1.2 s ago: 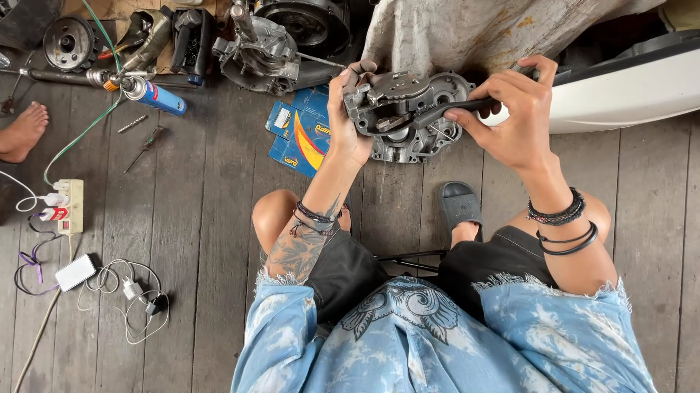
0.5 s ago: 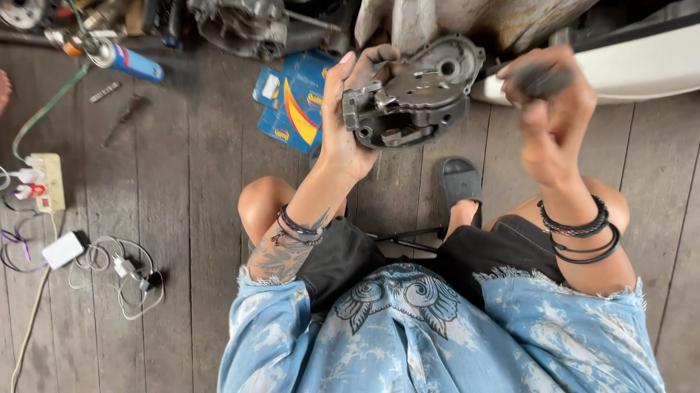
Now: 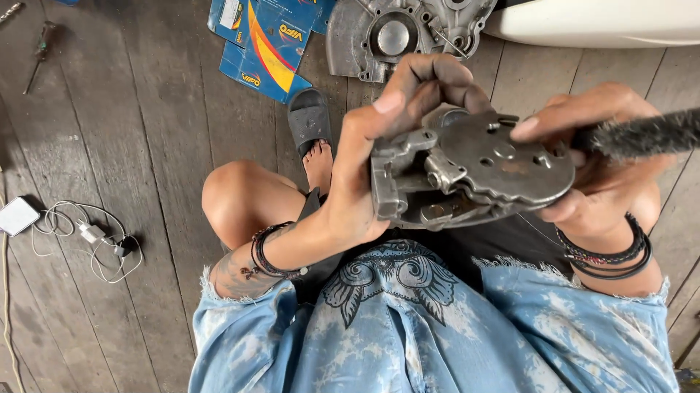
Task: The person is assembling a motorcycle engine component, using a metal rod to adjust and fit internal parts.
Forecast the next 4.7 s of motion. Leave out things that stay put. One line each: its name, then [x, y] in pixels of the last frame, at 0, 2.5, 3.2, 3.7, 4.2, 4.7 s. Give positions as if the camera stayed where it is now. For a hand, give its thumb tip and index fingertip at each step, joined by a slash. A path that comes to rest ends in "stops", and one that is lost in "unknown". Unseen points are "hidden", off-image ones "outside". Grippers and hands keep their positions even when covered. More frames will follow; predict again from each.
gray metal gear selector housing: [470, 169] [452, 193] [446, 156] [388, 64] [398, 34] [416, 42]
black long-handled wire brush: [612, 138] [685, 167] [693, 189] outside [548, 79] [520, 86]
left hand: [393, 96]/[462, 88] [491, 256]/[546, 235] [433, 209]/[442, 131] [299, 24]/[390, 2] [327, 6]/outside [370, 26]/outside
right hand: [551, 209]/[529, 126] [652, 219]/[633, 194] outside/[696, 169] outside/[695, 101] [524, 95]/[527, 96] [529, 110]/[501, 78]

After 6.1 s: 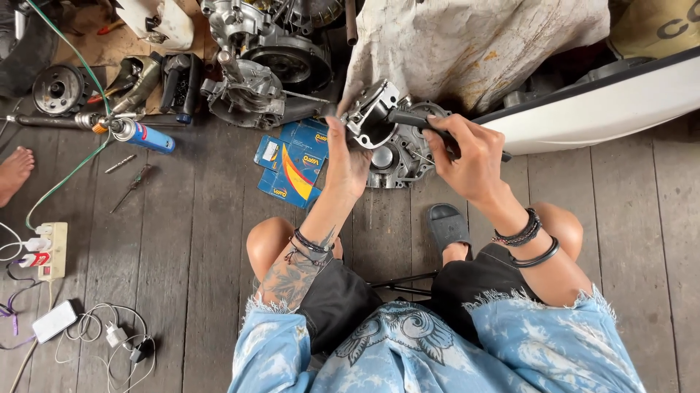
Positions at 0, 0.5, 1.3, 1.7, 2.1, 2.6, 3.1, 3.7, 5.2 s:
gray metal gear selector housing: [373, 114] [380, 121] [378, 128] [394, 137] [396, 138] [393, 139] [392, 142] [381, 140] [392, 146]
black long-handled wire brush: [443, 131] [451, 122] [459, 127] [458, 119] [450, 127] [457, 130] [449, 130] [471, 118] [474, 124]
left hand: [330, 120]/[360, 83] [377, 134]/[382, 92] [386, 149]/[373, 88] [428, 168]/[378, 98] [433, 170]/[380, 97] [429, 170]/[375, 104] [423, 174]/[371, 110] [413, 178]/[367, 111] [419, 184]/[373, 119]
right hand: [430, 128]/[430, 127] [440, 122]/[441, 121] [449, 131]/[454, 127] [435, 123]/[451, 121] [425, 135]/[441, 136] [433, 132]/[454, 130] [429, 136]/[446, 128] [439, 126]/[464, 121] [436, 135]/[452, 132]

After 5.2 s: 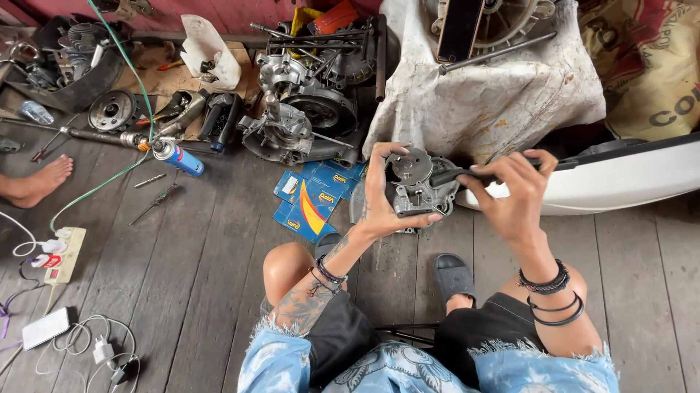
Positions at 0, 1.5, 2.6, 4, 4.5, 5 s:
black long-handled wire brush: [487, 172] [470, 199] [476, 193] [470, 191] [485, 189] [486, 190]
left hand: [437, 216]/[401, 158] [431, 213]/[392, 157] [430, 213]/[391, 155] [444, 226]/[415, 159] [442, 230]/[418, 159] [443, 231]/[418, 160]
right hand: [453, 179]/[467, 178] [445, 185]/[458, 192] [447, 187]/[460, 195] [429, 195]/[448, 194] [437, 193]/[458, 191] [438, 197]/[457, 194]

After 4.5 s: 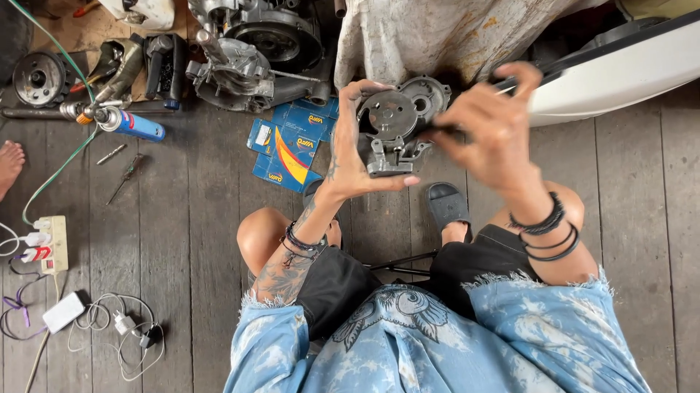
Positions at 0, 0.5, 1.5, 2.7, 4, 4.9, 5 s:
gray metal gear selector housing: [389, 131] [391, 131] [390, 133] [393, 131] [386, 131] [363, 153] [373, 150]
black long-handled wire brush: [470, 115] [471, 116] [477, 108] [469, 102] [503, 100] [453, 133] [448, 137]
left hand: [420, 176]/[382, 91] [421, 178]/[382, 92] [421, 186]/[382, 95] [419, 182]/[380, 94] [392, 182]/[380, 90] [318, 145]/[366, 87] [362, 163]/[376, 90]
right hand: [413, 129]/[438, 121] [414, 133]/[437, 124] [417, 134]/[445, 128] [421, 129]/[440, 120] [434, 116]/[461, 108] [430, 138]/[445, 133] [424, 149]/[440, 140]

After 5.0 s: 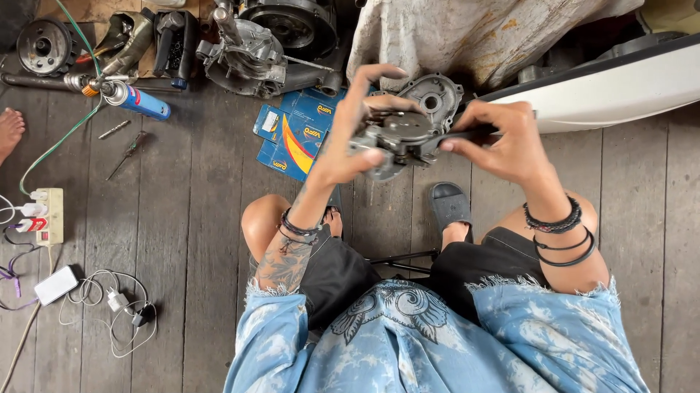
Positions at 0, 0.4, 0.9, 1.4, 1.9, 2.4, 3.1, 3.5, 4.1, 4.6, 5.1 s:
gray metal gear selector housing: [394, 139] [403, 125] [403, 118] [391, 113] [390, 112] [406, 130] [396, 122] [397, 124] [392, 124] [389, 121] [379, 116]
black long-handled wire brush: [465, 134] [466, 132] [494, 109] [473, 123] [465, 136] [468, 153] [460, 152] [448, 152] [457, 151] [467, 150] [475, 151]
left hand: [384, 151]/[401, 78] [428, 149]/[395, 70] [436, 156]/[395, 74] [416, 152]/[376, 67] [427, 155]/[379, 71] [440, 177]/[408, 82] [425, 174]/[386, 73] [422, 178]/[380, 70] [422, 176]/[373, 72] [424, 172]/[373, 65] [412, 169]/[355, 61]
right hand: [439, 144]/[456, 137] [422, 137]/[451, 133] [433, 121]/[466, 113] [456, 126]/[464, 119] [457, 139]/[466, 132] [437, 150]/[442, 146] [435, 150]/[442, 163] [423, 148]/[428, 162] [428, 147]/[429, 153] [439, 146]/[442, 155] [452, 145]/[453, 157]

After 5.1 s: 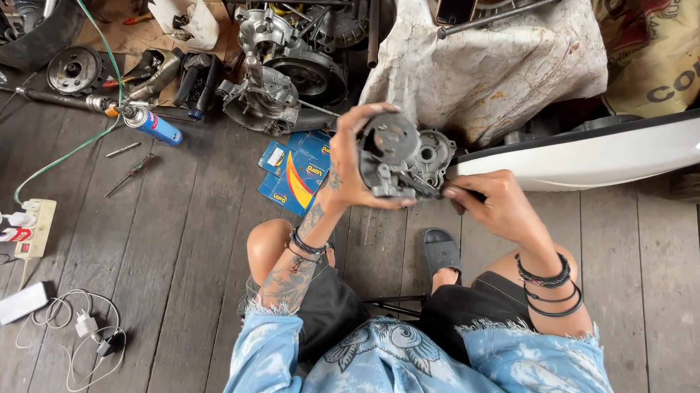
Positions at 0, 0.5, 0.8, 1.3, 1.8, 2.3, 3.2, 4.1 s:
gray metal gear selector housing: [389, 153] [344, 147] [343, 149] [375, 135] [397, 144] [401, 148] [398, 152] [408, 159]
black long-handled wire brush: [468, 194] [464, 168] [464, 171] [475, 165] [466, 159] [497, 154] [426, 176] [455, 174]
left hand: [415, 201]/[374, 107] [286, 148]/[350, 82] [284, 147]/[355, 85] [336, 113]/[379, 100] [396, 138]/[401, 133] [398, 141]/[413, 138] [406, 146]/[392, 136] [412, 158]/[404, 114]
right hand: [448, 187]/[449, 198] [462, 166]/[462, 162] [461, 170]/[464, 166] [463, 171]/[467, 154] [435, 155]/[436, 145] [470, 137]/[466, 133] [415, 183]/[416, 164] [426, 188]/[421, 170]

